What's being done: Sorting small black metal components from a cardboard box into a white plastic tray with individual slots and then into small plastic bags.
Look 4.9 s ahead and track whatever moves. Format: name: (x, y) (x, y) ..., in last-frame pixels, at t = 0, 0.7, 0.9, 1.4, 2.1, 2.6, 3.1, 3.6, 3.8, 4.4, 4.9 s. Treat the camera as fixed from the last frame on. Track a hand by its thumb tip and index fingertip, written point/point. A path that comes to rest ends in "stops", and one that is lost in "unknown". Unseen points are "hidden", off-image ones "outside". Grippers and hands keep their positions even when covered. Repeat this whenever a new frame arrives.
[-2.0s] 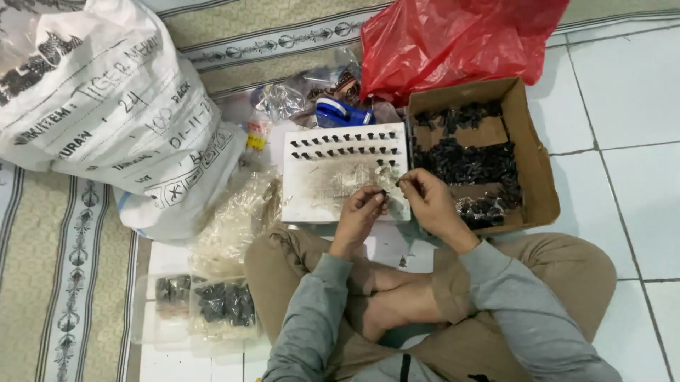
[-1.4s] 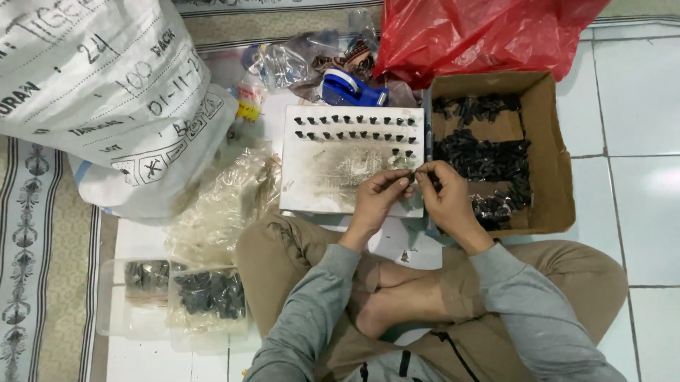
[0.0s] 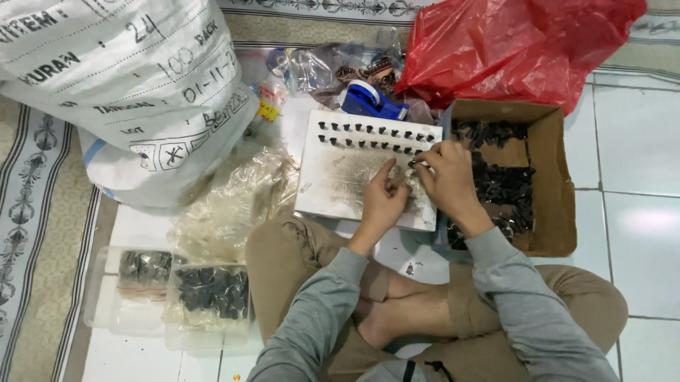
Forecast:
small black metal component: hidden hidden hidden hidden hidden hidden hidden hidden hidden (520, 172) (457, 194)
left hand: (403, 188)/(394, 163) (404, 191)/(397, 166) (404, 190)/(396, 166) (434, 207)/(434, 196) (475, 191)/(475, 192) (475, 190)/(473, 191) (501, 192)/(496, 186) (503, 198)/(503, 198) (501, 197)/(501, 199) (494, 181)/(497, 178) (425, 201)/(425, 190)
right hand: (417, 167)/(417, 162) (408, 167)/(409, 161) (407, 169)/(409, 160) (507, 206)/(512, 188) (500, 203)/(504, 192) (508, 194)/(506, 190) (503, 191)/(502, 191) (510, 196)/(505, 202) (516, 195)/(508, 201) (513, 174)/(509, 173) (453, 197)/(450, 194)

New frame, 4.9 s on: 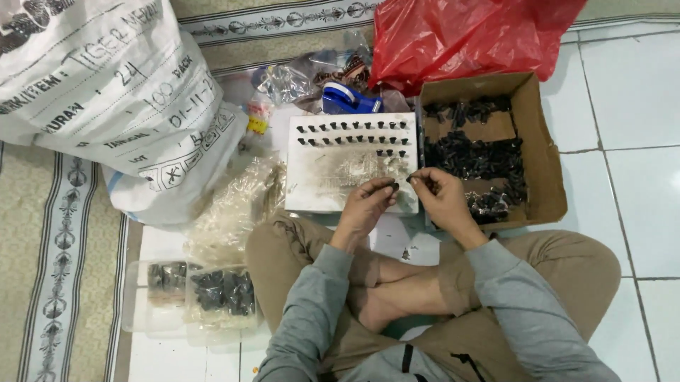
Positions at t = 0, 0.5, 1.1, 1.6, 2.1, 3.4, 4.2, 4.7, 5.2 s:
small black metal component: (409, 178) (399, 181) (401, 182) (389, 172) (363, 155) stops
left hand: (392, 189)/(392, 179) (393, 187)/(391, 179) (398, 186)/(397, 179) (377, 183)/(374, 171) (365, 184)/(355, 160) (379, 190)/(379, 178) (452, 168)/(454, 166) (464, 172)/(468, 165) (469, 174)/(470, 168)
right hand: (414, 182)/(412, 180) (405, 181)/(403, 183) (408, 186)/(404, 187) (392, 177)/(392, 172) (363, 158)/(364, 155) (468, 167)/(472, 157) (473, 178)/(474, 175) (482, 171)/(480, 169) (479, 167)/(481, 171)

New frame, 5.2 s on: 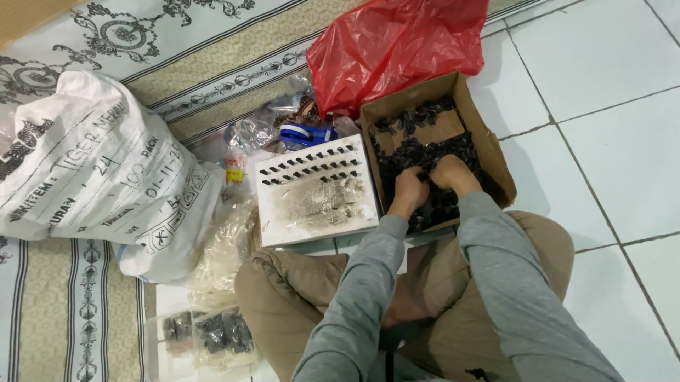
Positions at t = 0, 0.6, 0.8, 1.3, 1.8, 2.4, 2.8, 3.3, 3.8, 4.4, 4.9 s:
small black metal component: hidden hidden hidden (358, 203) (349, 206) (351, 208) (344, 202) (318, 181) (319, 184) (324, 183) (324, 183)
left hand: (424, 181)/(425, 174) (423, 184)/(423, 178) (421, 176)/(420, 172) (340, 216)/(341, 209) (338, 215)/(338, 207) (340, 214)/(339, 207) (331, 211)/(333, 204) (315, 214)/(303, 194) (314, 214)/(304, 194) (347, 217)/(348, 204) (418, 185)/(421, 188)
right hand: (434, 172)/(440, 174) (443, 168)/(442, 176) (430, 161)/(431, 158) (358, 205)/(356, 204) (347, 207)/(345, 207) (351, 208)/(349, 209) (341, 208)/(340, 204) (313, 187)/(311, 183) (314, 191)/(310, 183) (417, 183)/(420, 174) (446, 187)/(443, 182)

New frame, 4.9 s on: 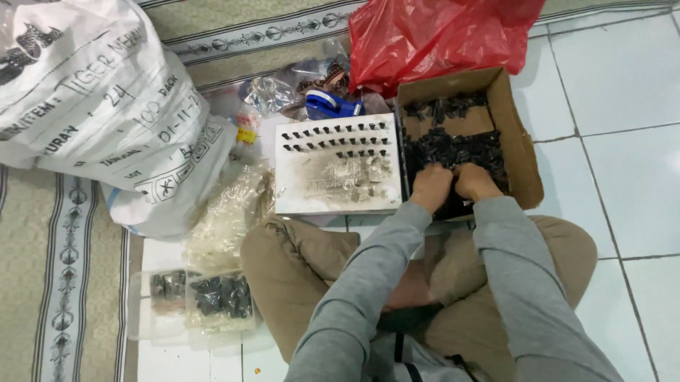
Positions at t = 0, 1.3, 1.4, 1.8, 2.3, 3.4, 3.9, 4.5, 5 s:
small black metal component: hidden hidden hidden (405, 166) (374, 184) (375, 178) (346, 158) (347, 160) (343, 151)
left hand: (437, 175)/(439, 179) (445, 175)/(447, 180) (444, 173)/(447, 172) (368, 188)/(371, 183) (357, 190)/(358, 184) (355, 184)/(356, 176) (319, 182)/(313, 166) (325, 182)/(319, 165) (325, 180)/(316, 162)
right hand: (460, 182)/(457, 177) (468, 172)/(468, 177) (462, 167)/(462, 166) (405, 170)/(401, 167) (364, 182)/(361, 181) (361, 183)/(360, 180) (329, 164)/(328, 161) (333, 166)/(331, 160) (334, 153)/(331, 147)

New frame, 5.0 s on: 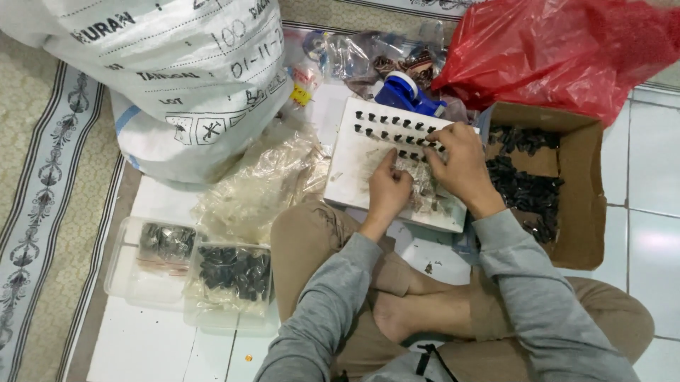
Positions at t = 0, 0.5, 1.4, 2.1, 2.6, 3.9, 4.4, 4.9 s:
small black metal component: hidden hidden hidden hidden hidden hidden (497, 181) (399, 140)
left hand: (408, 175)/(398, 152) (408, 178)/(394, 152) (443, 223)/(450, 211) (485, 239)/(496, 230) (507, 194)/(510, 187) (515, 193)/(511, 198) (434, 162)/(433, 153) (390, 148)/(392, 139)
right hand: (427, 149)/(427, 142) (531, 193)/(534, 183) (506, 236)/(502, 239) (514, 244)/(514, 238) (526, 217)/(527, 213) (523, 200)/(519, 201) (491, 185)/(490, 180) (412, 142)/(410, 139)

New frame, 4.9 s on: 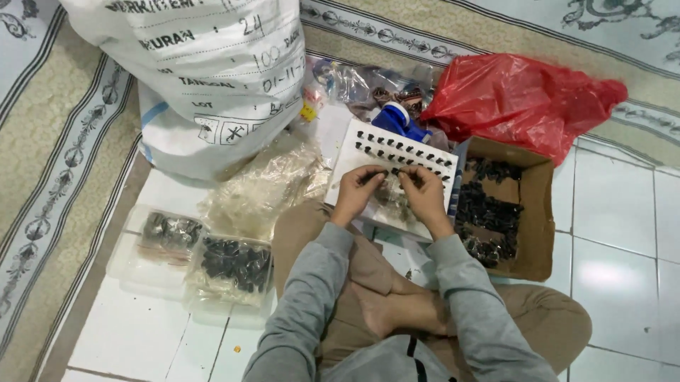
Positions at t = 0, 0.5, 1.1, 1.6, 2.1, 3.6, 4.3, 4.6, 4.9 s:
small black metal component: (395, 172) (391, 170) (390, 170) (385, 162) (383, 168) (387, 160) stops
left hand: (383, 178)/(385, 170) (382, 175)/(384, 168) (382, 174)/(383, 168) (376, 168)/(376, 161) (373, 184)/(372, 167) (393, 180)/(389, 194) (469, 221)/(470, 222) (477, 227)/(477, 231) (483, 220)/(483, 218)
right hand: (403, 175)/(401, 173) (390, 176)/(388, 175) (391, 178)/(389, 170) (383, 171)/(385, 159) (385, 172)/(385, 169) (505, 222)/(508, 215) (491, 240)/(486, 233) (494, 236)/(489, 233) (489, 225)/(486, 225)

